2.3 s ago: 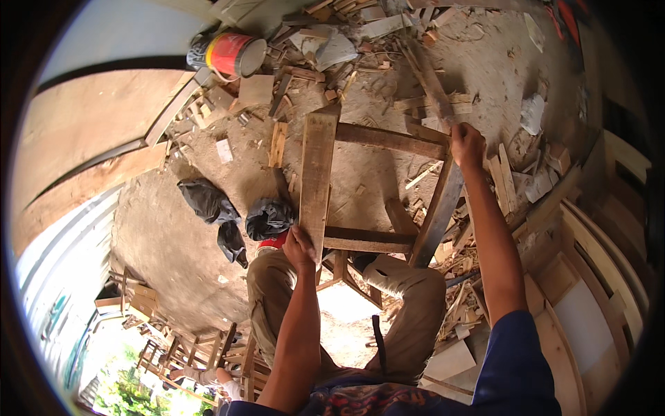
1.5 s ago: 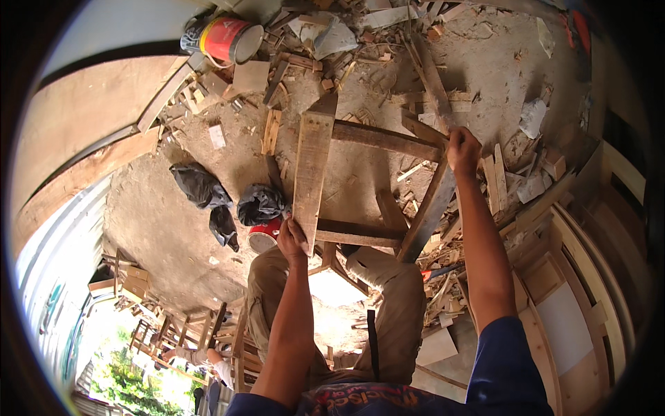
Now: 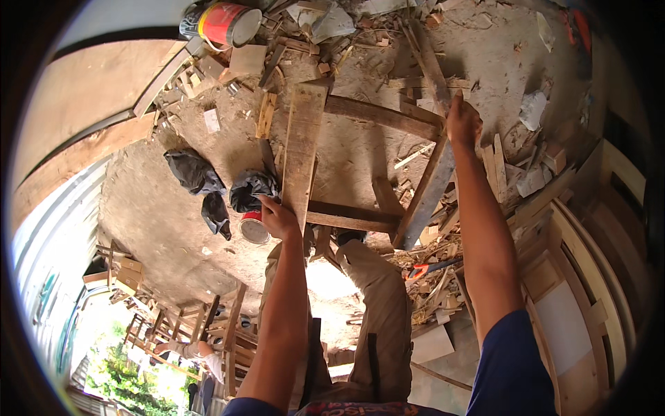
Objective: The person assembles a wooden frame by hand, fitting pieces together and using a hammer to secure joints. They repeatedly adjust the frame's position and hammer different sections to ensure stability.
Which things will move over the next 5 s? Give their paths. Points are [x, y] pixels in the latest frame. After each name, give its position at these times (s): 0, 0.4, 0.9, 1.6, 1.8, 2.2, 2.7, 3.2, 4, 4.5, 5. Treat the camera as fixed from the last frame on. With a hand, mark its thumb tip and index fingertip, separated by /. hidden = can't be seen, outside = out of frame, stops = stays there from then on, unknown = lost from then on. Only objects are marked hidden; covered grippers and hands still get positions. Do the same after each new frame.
left hand: [262, 194]/[275, 197] [265, 194]/[280, 199] [264, 193]/[280, 199] [261, 187]/[272, 186] [263, 188]/[272, 191] [266, 191]/[274, 196] [266, 195]/[276, 199] [268, 196]/[277, 199] [269, 180]/[264, 171] [305, 174]/[274, 146] [261, 188]/[234, 166]
right hand: [458, 92]/[455, 107] [457, 96]/[455, 107] [458, 95]/[456, 106] [466, 89]/[463, 90] [453, 94]/[454, 102] [452, 104]/[454, 110] [450, 111]/[451, 118] [459, 110]/[453, 115] [470, 170]/[466, 162] [407, 185]/[408, 182] [466, 138]/[463, 132]

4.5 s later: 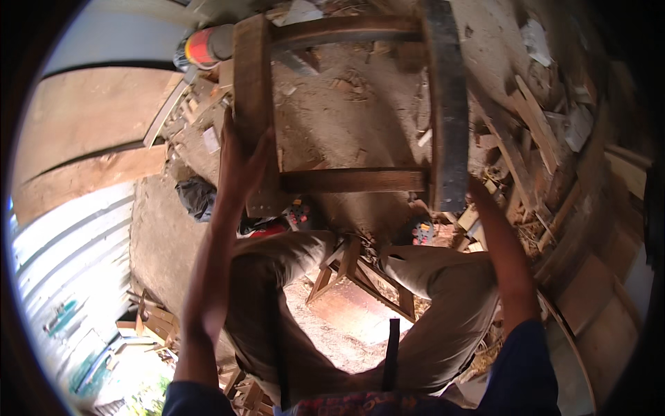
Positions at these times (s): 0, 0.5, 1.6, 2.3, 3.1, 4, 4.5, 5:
metal nail: hidden hidden hidden hidden hidden [417, 100] outside outside
left hand: [271, 132]/[230, 107] [220, 159]/[191, 140] [274, 191]/[274, 191] [271, 192]/[271, 192] [247, 185]/[247, 185] [415, 110]/[409, 86] [429, 2]/[421, 0] [439, 6]/[435, 4]
right hand: [442, 169]/[444, 168] [478, 69]/[474, 71] [329, 247]/[337, 231] [336, 242]/[348, 229] [322, 232]/[334, 214] [467, 150]/[472, 149] [421, 198]/[436, 179] [427, 198]/[433, 185]

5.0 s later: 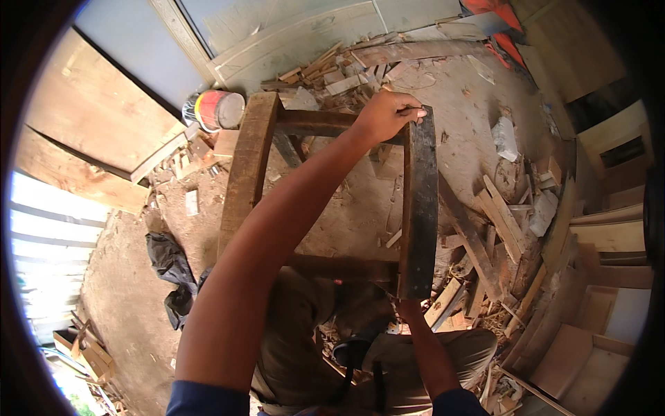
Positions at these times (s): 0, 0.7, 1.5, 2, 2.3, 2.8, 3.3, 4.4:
claw hammer with wooden handle: hidden [396, 302] [450, 289] [500, 207] [487, 182] [468, 115] [462, 109] [467, 104]
left hand: [425, 115]/[421, 113] [427, 114]/[429, 108] [425, 114]/[429, 108] [425, 117]/[425, 108] [425, 114]/[427, 113] [428, 117]/[429, 111] [428, 117]/[428, 112] [302, 122]/[279, 96]
right hand: [391, 300]/[399, 288] [398, 301]/[402, 289] [445, 296]/[443, 302] [487, 233]/[479, 243] [482, 207]/[468, 210] [465, 140]/[467, 157] [459, 135]/[462, 147] [468, 124]/[469, 144]

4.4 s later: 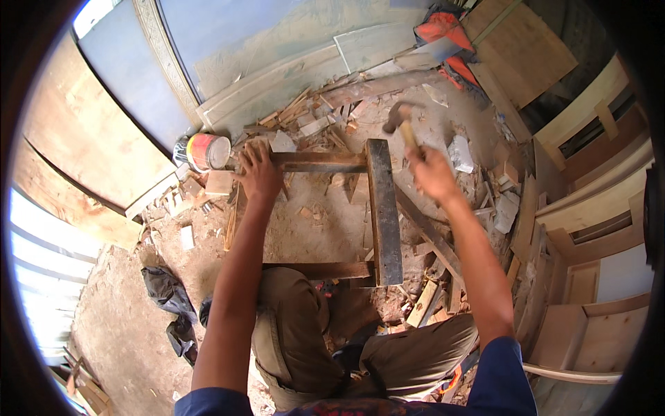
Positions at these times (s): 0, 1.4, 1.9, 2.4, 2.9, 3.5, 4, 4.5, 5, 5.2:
claw hammer with wooden handle: [408, 133] [400, 151] [404, 147] [421, 126] [441, 123] [388, 164] [421, 128] [398, 137] [267, 337] [253, 365]
left hand: [284, 161]/[264, 140] [272, 167]/[264, 140] [271, 168]/[263, 141] unknown
right hand: [409, 148]/[413, 163] [404, 160]/[413, 169] [403, 162]/[411, 170] [411, 148]/[414, 159] [418, 146]/[417, 156] [398, 178]/[405, 185] [409, 152]/[413, 165] [401, 161]/[409, 178] [286, 371]/[286, 366] [255, 395]/[264, 391]

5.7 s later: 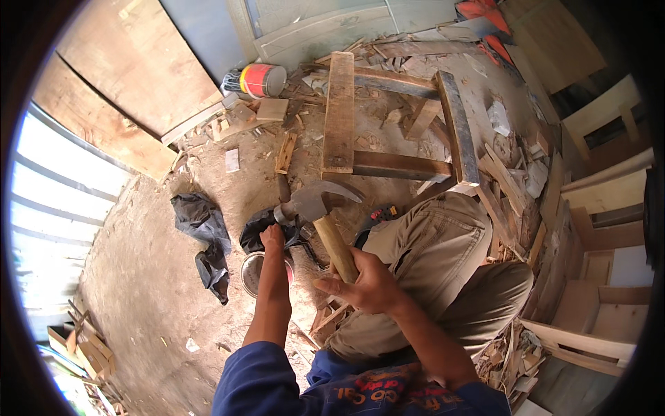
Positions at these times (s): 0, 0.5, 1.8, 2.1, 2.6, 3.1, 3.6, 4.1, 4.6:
claw hammer with wooden handle: [330, 235] [341, 222] [449, 134] [461, 138] [444, 136] [450, 136] [459, 133] stops
metal nail: hidden hidden hidden [255, 202] [242, 192] [286, 122] [340, 56] hidden hidden
left hand: [277, 231]/[278, 230] [275, 230]/[275, 228] [250, 208]/[248, 208] [254, 198]/[252, 199] [240, 188]/[238, 187] [291, 93]/[289, 86] [345, 54]/[338, 50] [340, 61]/[338, 58] [339, 61]/[338, 60]
right hand: [316, 283]/[328, 265] [321, 275]/[338, 261] [439, 164]/[434, 181] [451, 146]/[450, 168] [433, 144]/[437, 168] [431, 143]/[431, 162] [439, 155]/[443, 160] [439, 153]/[439, 157] [439, 154]/[441, 154]

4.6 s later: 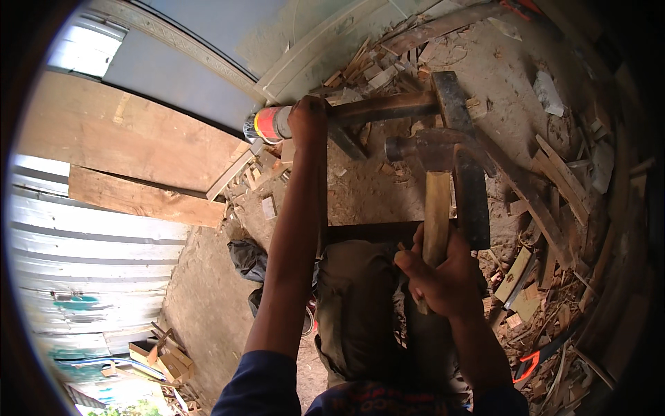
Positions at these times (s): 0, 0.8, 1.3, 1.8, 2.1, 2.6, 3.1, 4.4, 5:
left hand: [319, 104]/[318, 102] [323, 104]/[322, 102] [322, 102]/[319, 100] [300, 100]/[299, 97] [301, 100]/[296, 97] [302, 99]/[302, 98] [325, 107]/[320, 104] stops

